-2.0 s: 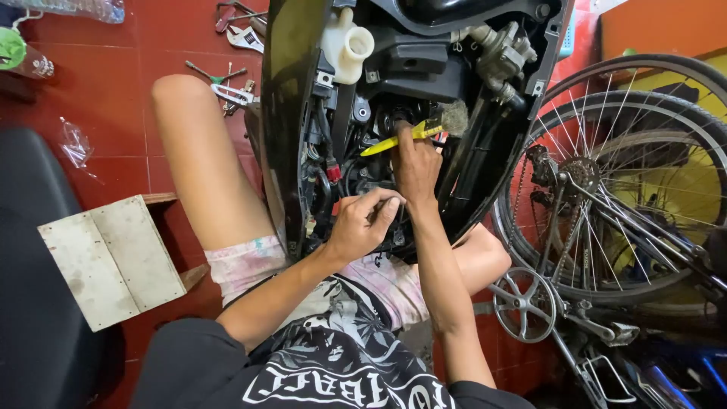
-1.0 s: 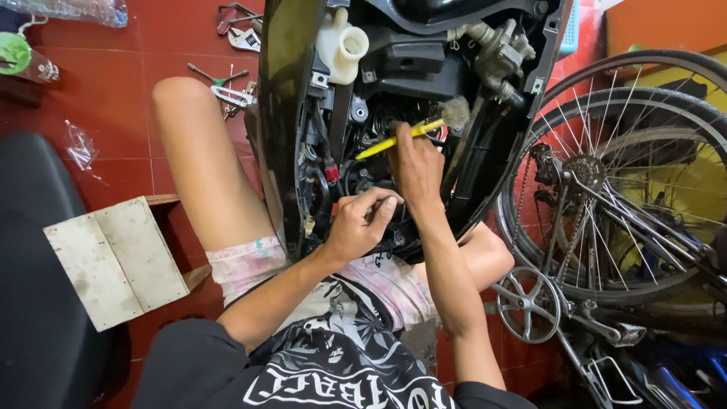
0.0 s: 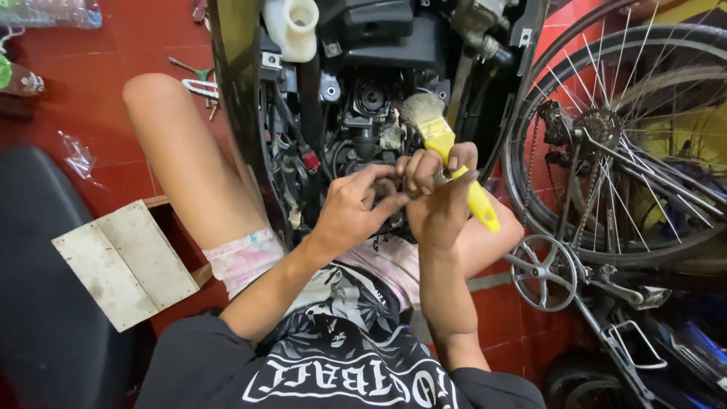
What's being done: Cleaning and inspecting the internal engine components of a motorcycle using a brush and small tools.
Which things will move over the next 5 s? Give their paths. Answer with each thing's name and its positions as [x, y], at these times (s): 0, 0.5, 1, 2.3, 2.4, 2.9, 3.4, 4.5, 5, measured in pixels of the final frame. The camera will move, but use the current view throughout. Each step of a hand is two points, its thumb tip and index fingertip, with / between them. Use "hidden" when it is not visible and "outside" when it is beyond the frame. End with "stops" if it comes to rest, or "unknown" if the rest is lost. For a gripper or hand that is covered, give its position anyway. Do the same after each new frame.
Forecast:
yellow-handled paintbrush: [450, 157] [450, 155] [431, 174] [404, 141] [399, 136] [383, 123] [381, 127] stops
metal coil spring: hidden [381, 166] [399, 171] [401, 169] [398, 165] [383, 149] [384, 152] [383, 159] [383, 162]
left hand: [407, 195]/[399, 177] [379, 171]/[379, 163] [387, 182]/[382, 168] [398, 178]/[396, 165] [395, 171]/[397, 162] [386, 157]/[385, 147] [382, 161]/[379, 151] [382, 163]/[382, 153] [385, 166]/[386, 156]
right hand: [483, 177]/[454, 166] [434, 175]/[417, 152] [397, 175]/[394, 151] [460, 155]/[430, 115] [491, 164]/[448, 128] [574, 225]/[525, 195] [554, 202]/[512, 188] [476, 276]/[484, 276] [434, 286]/[457, 286]

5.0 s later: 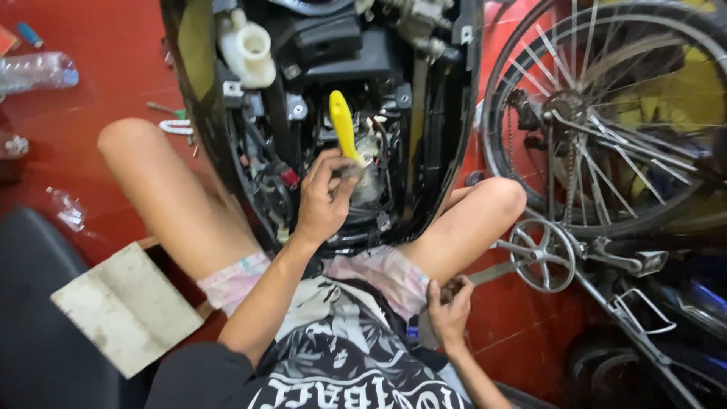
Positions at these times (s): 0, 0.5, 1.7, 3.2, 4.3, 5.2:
yellow-handled paintbrush: [348, 139] [345, 142] [313, 108] [396, 157] [365, 141] [376, 139]
metal coil spring: [353, 169] [349, 174] [320, 140] [390, 186] [365, 203] [366, 201]
left hand: [355, 172]/[355, 163] [355, 175]/[355, 163] [322, 152]/[333, 139] [390, 190]/[391, 176] [359, 219]/[360, 202] [356, 218]/[359, 206]
right hand: [433, 283]/[457, 279] [452, 252]/[475, 246] [383, 162]/[374, 161] [399, 146]/[379, 144] [350, 136]/[355, 137] [370, 137]/[374, 137]

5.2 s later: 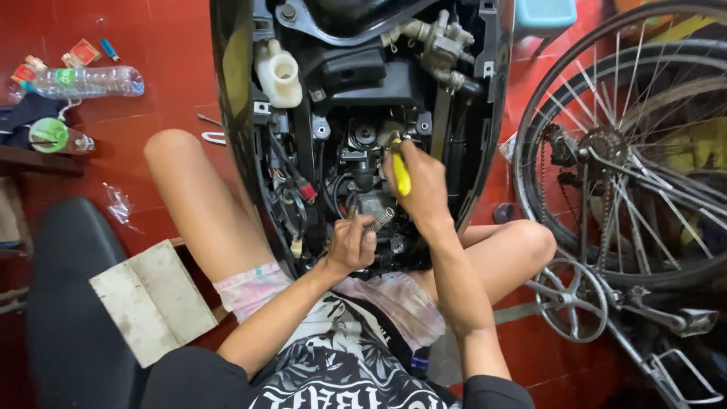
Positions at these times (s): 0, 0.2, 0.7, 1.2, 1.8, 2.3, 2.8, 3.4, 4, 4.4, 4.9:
yellow-handled paintbrush: [396, 160] [406, 174] [389, 195] [405, 184] [402, 187] [392, 181] [446, 192] [453, 199] [422, 200] [449, 209] [449, 194]
metal coil spring: [382, 219] [380, 219] [378, 222] [379, 220] [373, 214] [348, 203] [399, 184] [375, 170] [370, 174] [367, 177] [377, 191]
thin wooden-handled tool: [352, 211] [351, 211] [352, 214] [352, 213] hidden hidden hidden hidden hidden [359, 246] hidden
left hand: [369, 234]/[375, 223] [367, 234]/[373, 224] [370, 236]/[375, 224] [370, 237]/[374, 224] [368, 229]/[373, 218] [343, 211]/[355, 206] [402, 195]/[398, 180] [377, 176]/[371, 167] [356, 175]/[365, 166] [352, 178]/[376, 175] [365, 185]/[387, 200]
right hand: [391, 157]/[394, 158] [398, 168]/[399, 166] [378, 197]/[384, 192] [397, 180]/[399, 176] [391, 184]/[394, 181] [381, 177]/[386, 178] [424, 184]/[414, 171] [478, 188]/[435, 164] [421, 191]/[415, 173] [468, 217]/[445, 186] [448, 181]/[438, 170]

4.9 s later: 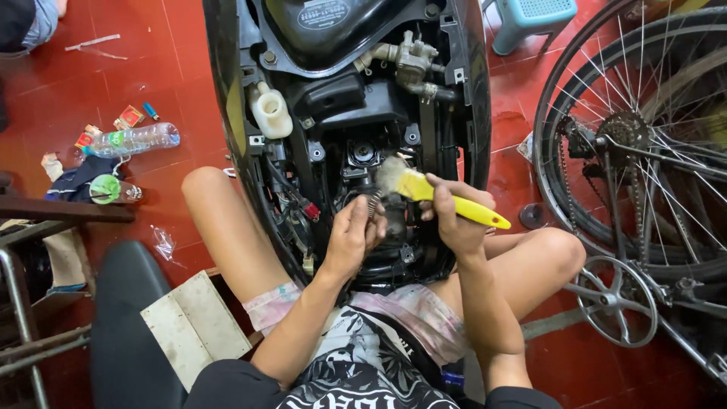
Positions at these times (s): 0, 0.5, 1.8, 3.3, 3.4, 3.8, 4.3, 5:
yellow-handled paintbrush: [441, 198] [437, 204] [432, 208] [448, 195] [449, 195] [448, 193] [442, 197] [444, 214]
left hand: [361, 198]/[384, 210] [355, 193]/[376, 225] [366, 200]/[384, 206] [367, 203]/[371, 198] [369, 204]/[370, 196] [368, 209]/[367, 198] [368, 208]/[357, 196] [359, 200]/[358, 191]
right hand: [437, 185]/[428, 176] [433, 189]/[419, 184] [429, 201]/[417, 189] [460, 190]/[439, 175] [470, 189]/[443, 175] [466, 189]/[443, 175] [453, 186]/[433, 178] [447, 198]/[426, 200]

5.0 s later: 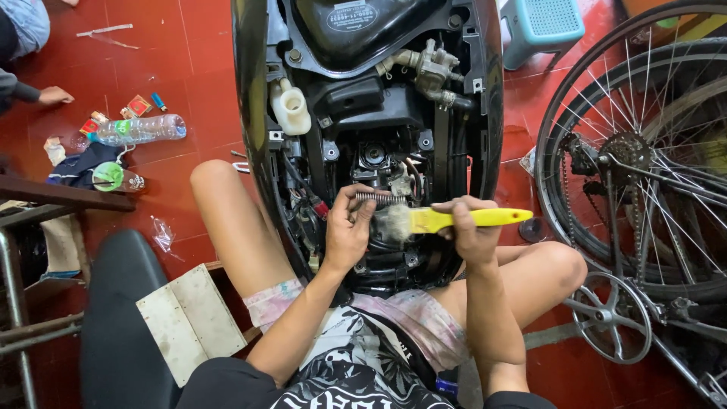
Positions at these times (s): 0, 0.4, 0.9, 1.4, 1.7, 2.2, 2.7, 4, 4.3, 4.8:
yellow-handled paintbrush: [454, 219] [446, 229] [453, 222] [446, 213] [462, 213] [456, 210] [458, 208] [439, 205] [437, 208] [448, 216]
metal coil spring: [381, 198] [371, 194] [373, 196] [380, 220] [384, 205] [381, 197] [382, 201] [375, 194] [368, 202] [382, 190]
left hand: [372, 200]/[371, 191] [368, 195]/[365, 187] [365, 199]/[369, 175] [375, 202]/[385, 198] [376, 201]/[386, 196] [382, 207]/[381, 194] [378, 204]/[388, 197] [375, 199]/[378, 189] [381, 204]/[376, 189] [377, 206]/[377, 197]
right hand: [458, 203]/[437, 204] [443, 214]/[427, 213] [457, 209]/[433, 208] [444, 206]/[426, 199] [470, 202]/[448, 193] [458, 201]/[440, 193] [465, 200]/[442, 194] [431, 190]/[420, 188] [431, 196]/[422, 204] [448, 209]/[431, 201]

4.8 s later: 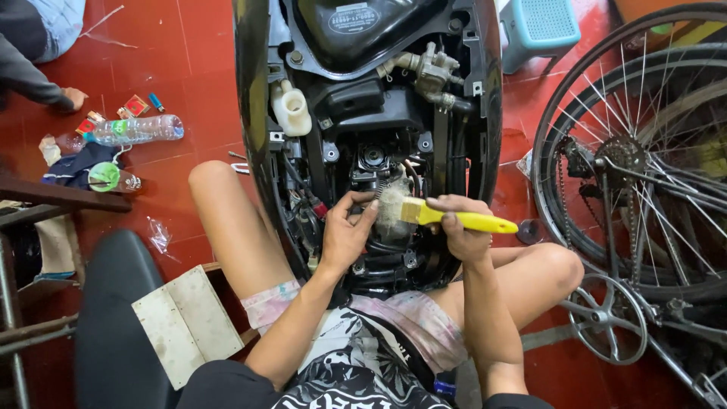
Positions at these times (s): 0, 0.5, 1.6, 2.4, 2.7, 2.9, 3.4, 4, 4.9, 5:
yellow-handled paintbrush: [446, 217] [448, 211] [445, 211] [432, 206] [425, 216] [424, 220] [415, 225] [442, 218] [451, 209] [451, 210]
metal coil spring: [381, 191] [375, 203] hidden hidden hidden hidden hidden [369, 201] stops
left hand: [376, 206]/[375, 198] [375, 206]/[377, 201] [371, 202]/[377, 197] [366, 205]/[385, 204] [359, 203]/[390, 210] [372, 207]/[372, 194] [362, 203]/[370, 186] [359, 206]/[377, 197] [379, 207]/[384, 189] [373, 207]/[380, 191]
right hand: [447, 210]/[429, 202] [449, 203]/[429, 197] [452, 203]/[431, 197] [440, 198]/[420, 193] [430, 210]/[415, 202] [425, 217]/[410, 209] [412, 223]/[399, 213] [446, 209]/[428, 205] [461, 201]/[438, 197] [457, 202]/[436, 198]

